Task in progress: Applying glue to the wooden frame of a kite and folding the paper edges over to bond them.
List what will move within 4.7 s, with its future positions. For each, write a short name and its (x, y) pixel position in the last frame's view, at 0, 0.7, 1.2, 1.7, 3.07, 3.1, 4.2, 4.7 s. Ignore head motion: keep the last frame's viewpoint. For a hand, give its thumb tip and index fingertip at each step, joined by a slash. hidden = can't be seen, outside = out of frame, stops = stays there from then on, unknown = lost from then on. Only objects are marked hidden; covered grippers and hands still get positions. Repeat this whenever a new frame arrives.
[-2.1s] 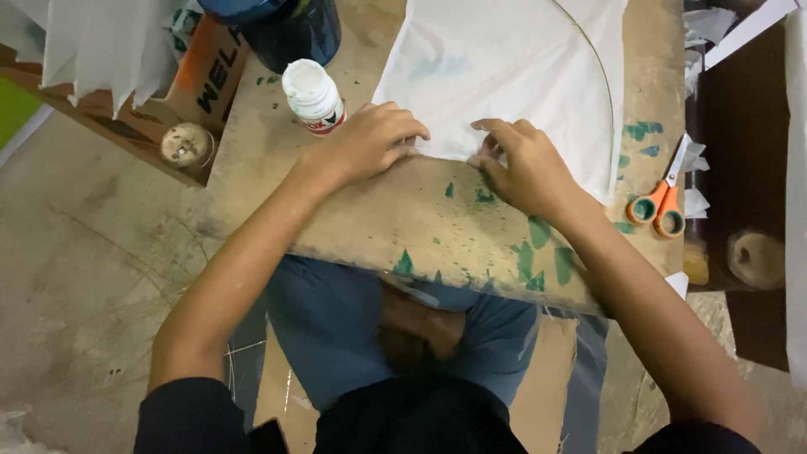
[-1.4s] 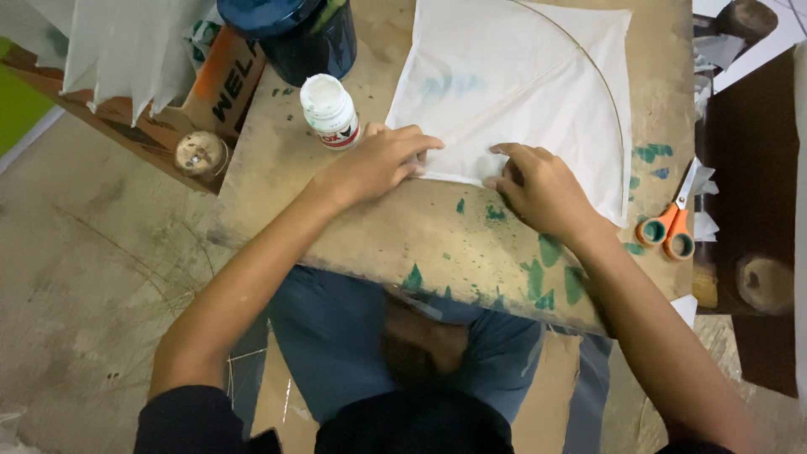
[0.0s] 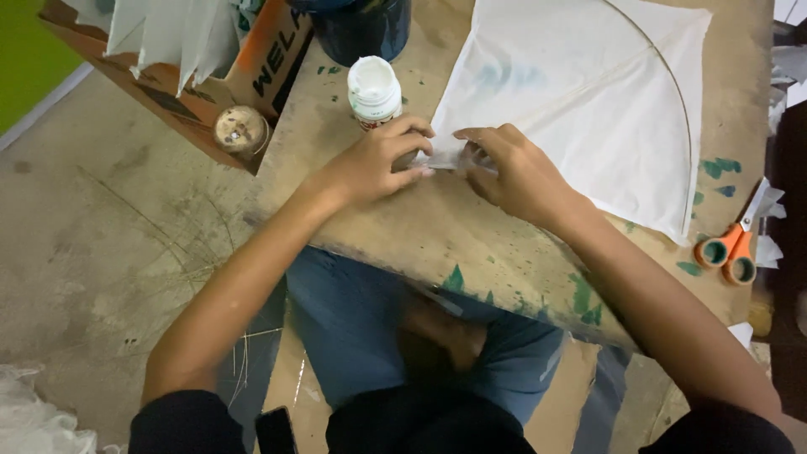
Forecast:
white paper kite with wooden frame: (574, 103) (574, 104) (576, 100) (576, 101) (594, 111) (594, 112) (598, 111) (591, 171)
orange-handled scissors: (738, 237) (738, 237) (738, 237) (738, 237) (738, 237) (738, 237) (738, 237) (754, 245)
left hand: (429, 174)/(429, 156) (424, 179)/(422, 168) (426, 174)/(427, 168) (438, 172)/(444, 149) (491, 136)/(512, 96) (503, 137)/(522, 98) (546, 172)/(550, 132) (534, 208)/(543, 145)
right hand: (468, 172)/(459, 137) (466, 172)/(455, 138) (470, 171)/(460, 141) (477, 165)/(470, 133) (611, 173)/(627, 133) (624, 173)/(639, 135) (607, 212)/(615, 164) (579, 209)/(607, 145)

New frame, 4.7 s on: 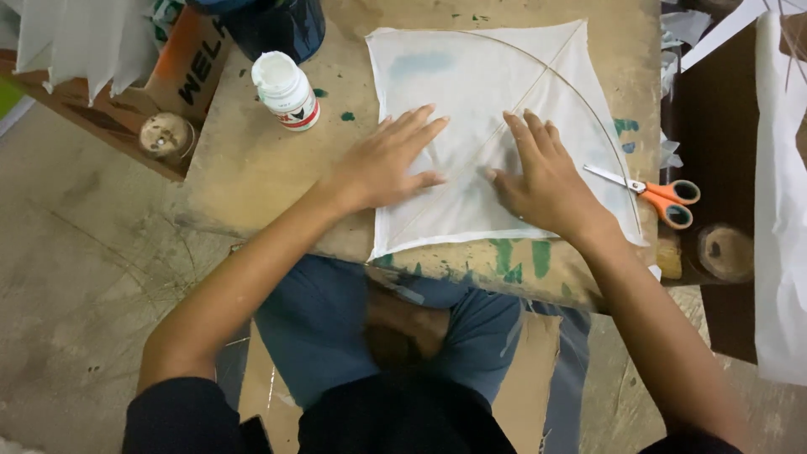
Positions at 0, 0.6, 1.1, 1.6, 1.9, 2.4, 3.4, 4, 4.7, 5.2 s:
white paper kite with wooden frame: (492, 139) (459, 138) (445, 153) (452, 140) (505, 126) (494, 91) (500, 72) (489, 57) stops
white glue jar with red label: (286, 92) (286, 92) (286, 92) (286, 92) (286, 92) (286, 92) (286, 92) (286, 92) (304, 90) (324, 105)
left hand: (446, 179)/(449, 121) (472, 172)/(480, 119) (498, 213)/(510, 154) (500, 203)/(515, 139) (519, 203)/(556, 124) (502, 150)/(517, 92) (411, 111)/(419, 66) (242, 83)/(243, 52) (270, 68)/(300, 52) (308, 95)/(334, 75)
right hand: (487, 175)/(503, 113) (556, 176)/(552, 114) (567, 178)/(569, 119) (571, 178)/(573, 125) (587, 167)/(597, 116) (591, 166)/(594, 117) (487, 153)/(474, 111) (314, 109)/(283, 70) (338, 125)/(315, 93) (354, 152)/(336, 120)

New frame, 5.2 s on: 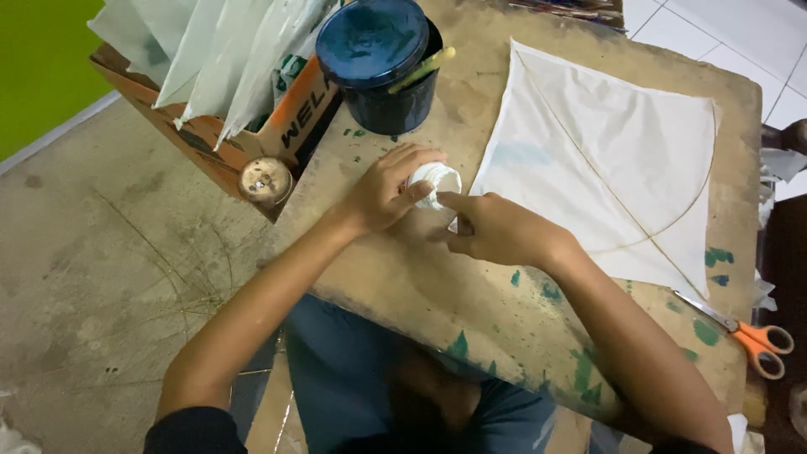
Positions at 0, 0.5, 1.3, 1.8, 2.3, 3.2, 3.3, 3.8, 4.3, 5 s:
white glue jar with red label: (429, 187) (431, 194) (435, 202) (434, 205) (431, 203) (427, 195) (428, 196) (422, 193) (398, 174) (398, 174)
left hand: (429, 186)/(447, 163) (436, 200)/(450, 172) (442, 189)/(455, 181) (438, 192)/(453, 183) (429, 185)/(448, 181) (420, 173)/(442, 172) (420, 172)/(441, 172) (413, 167)/(437, 167) (352, 119)/(368, 98) (487, 177)/(472, 189)
right hand: (453, 241)/(436, 202) (443, 256)/(427, 221) (430, 267)/(438, 248) (436, 269)/(431, 246) (453, 267)/(436, 228) (450, 263)/(425, 218) (447, 266)/(423, 222) (450, 258)/(426, 217) (534, 228)/(507, 180) (588, 253)/(597, 202)

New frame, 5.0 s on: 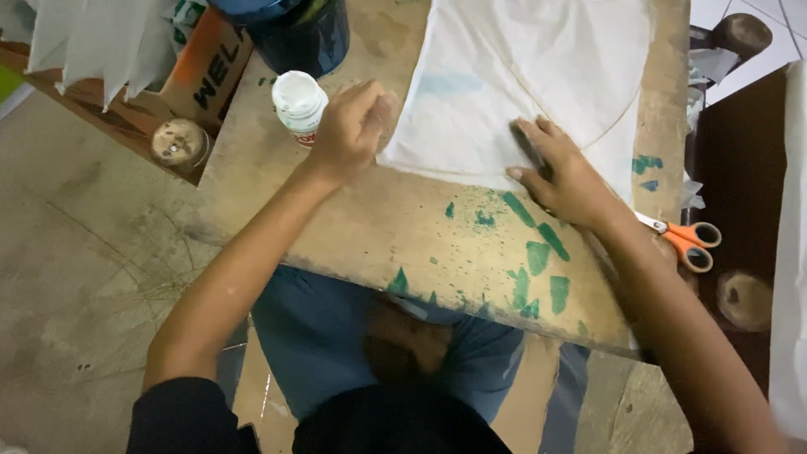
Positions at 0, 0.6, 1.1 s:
white paper kite with wooden frame: (530, 86) (539, 82) (569, 94)
left hand: (387, 99)/(384, 119) (395, 97)/(388, 115) (422, 97)/(428, 98)
right hand: (511, 172)/(518, 120) (509, 173)/(506, 120) (485, 147)/(488, 94)

